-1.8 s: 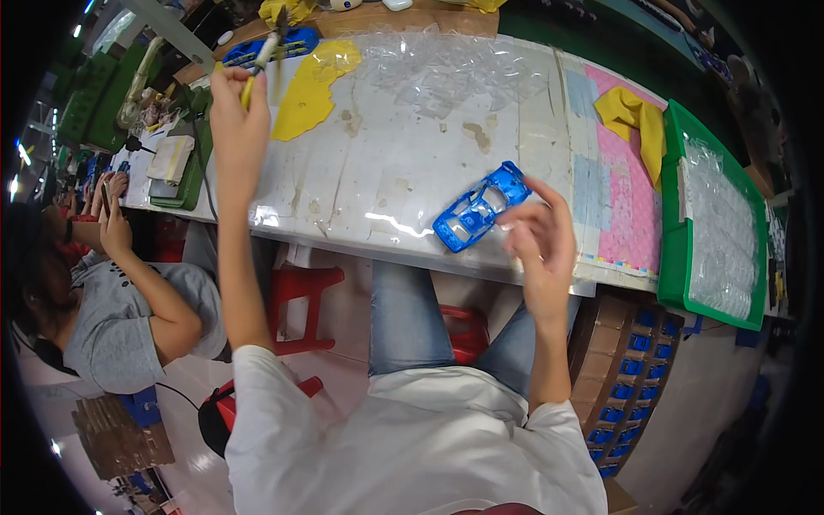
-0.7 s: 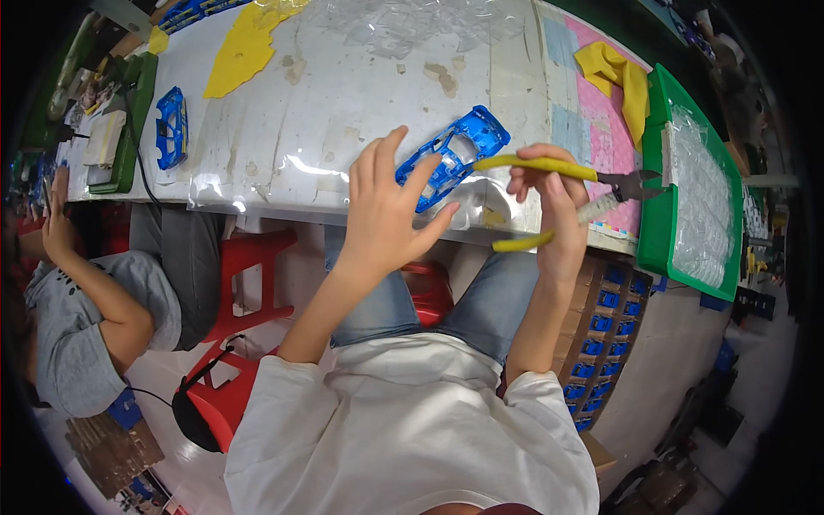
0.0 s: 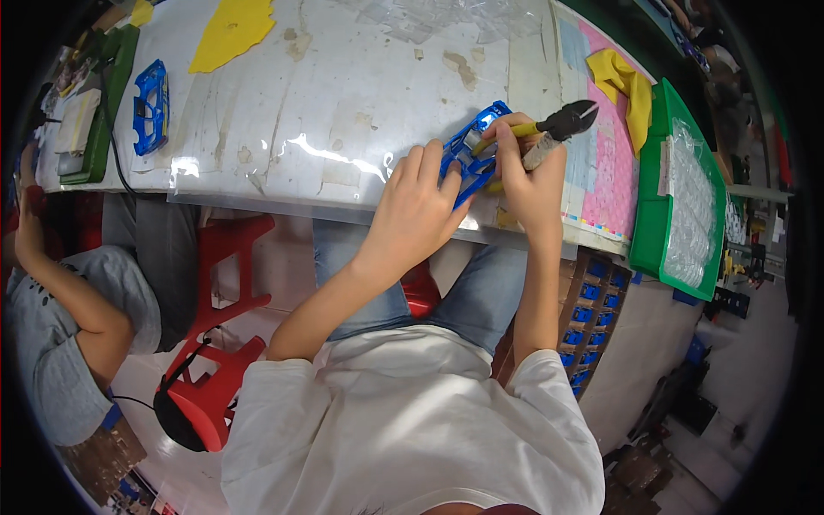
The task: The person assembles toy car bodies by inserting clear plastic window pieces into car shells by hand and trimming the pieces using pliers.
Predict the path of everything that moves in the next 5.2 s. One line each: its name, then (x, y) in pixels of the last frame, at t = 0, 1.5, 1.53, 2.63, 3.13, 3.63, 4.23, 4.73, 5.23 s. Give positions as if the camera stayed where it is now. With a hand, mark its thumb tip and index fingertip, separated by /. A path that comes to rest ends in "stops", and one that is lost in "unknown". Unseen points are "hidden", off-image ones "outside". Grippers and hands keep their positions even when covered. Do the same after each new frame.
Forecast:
yellow-handled cutting pliers: (546, 133) (527, 136) (526, 135) (562, 159) (620, 221) (618, 250) (344, 79) (266, 36) (216, 15)
blue toy car shell: (474, 152) (470, 159) (471, 158) (474, 154) (474, 155) (471, 153) (471, 153) (471, 153) (313, 77)
left hand: (463, 202)/(452, 169) (466, 203)/(459, 168) (465, 203)/(459, 168) (464, 201)/(456, 171) (461, 196)/(449, 167) (492, 258)/(488, 189) (347, 134)/(316, 90) (261, 19)/(199, 16) (313, 103)/(279, 58)
right hand: (499, 130)/(492, 138) (487, 132)/(486, 134) (489, 134)/(487, 134) (513, 137)/(500, 132) (587, 195)/(564, 165) (578, 237)/(547, 211) (536, 261)/(546, 190) (532, 268)/(539, 245) (542, 300)/(544, 297)

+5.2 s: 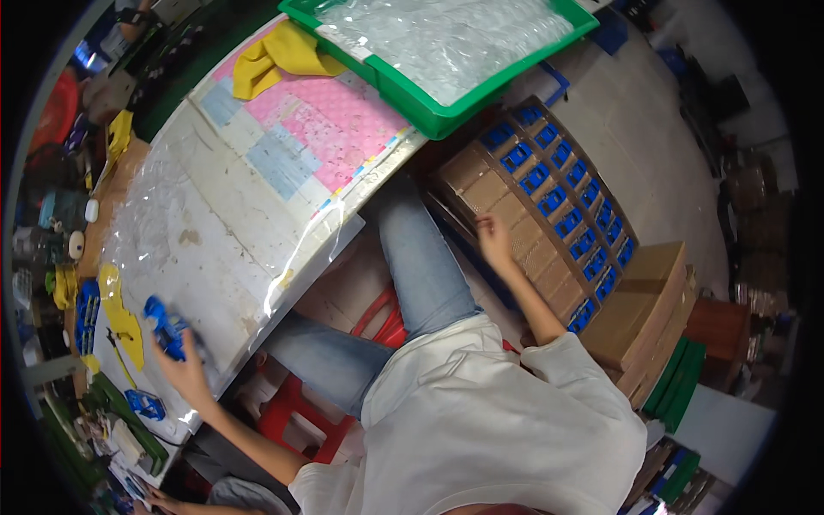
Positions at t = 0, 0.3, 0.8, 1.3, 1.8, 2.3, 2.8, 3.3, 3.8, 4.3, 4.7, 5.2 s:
blue toy car shell: (167, 328) (146, 372) (149, 385) stops
blue toy car shell: hidden hidden (539, 176) (550, 177) (493, 213) (361, 315) (328, 274) (314, 279) (311, 293) (309, 308) (306, 304) (298, 304)
clear plastic window piece: hidden hidden hidden (157, 266) (190, 270) (242, 284) (334, 306) (321, 288) (310, 298) (317, 305) (313, 301) (309, 303)
left hand: (185, 332)/(155, 331) (159, 369)/(139, 380) (171, 265)/(161, 257) (160, 260)/(156, 256) (201, 283)/(199, 276) (257, 291)/(245, 279) (357, 348)/(354, 352) (345, 329)/(339, 314) (305, 319)/(263, 311) (300, 299)/(287, 297) (300, 292)/(292, 290) (290, 293)/(281, 289)
right hand: (479, 223)/(478, 219) (533, 198)/(543, 194) (528, 183)/(537, 180) (536, 174)/(547, 182) (512, 208)/(513, 214) (393, 288)/(346, 293) (361, 268)/(323, 259) (351, 283)/(315, 258) (349, 287)/(308, 272) (316, 291)/(314, 286) (311, 288)/(305, 282) (320, 302)/(306, 288)

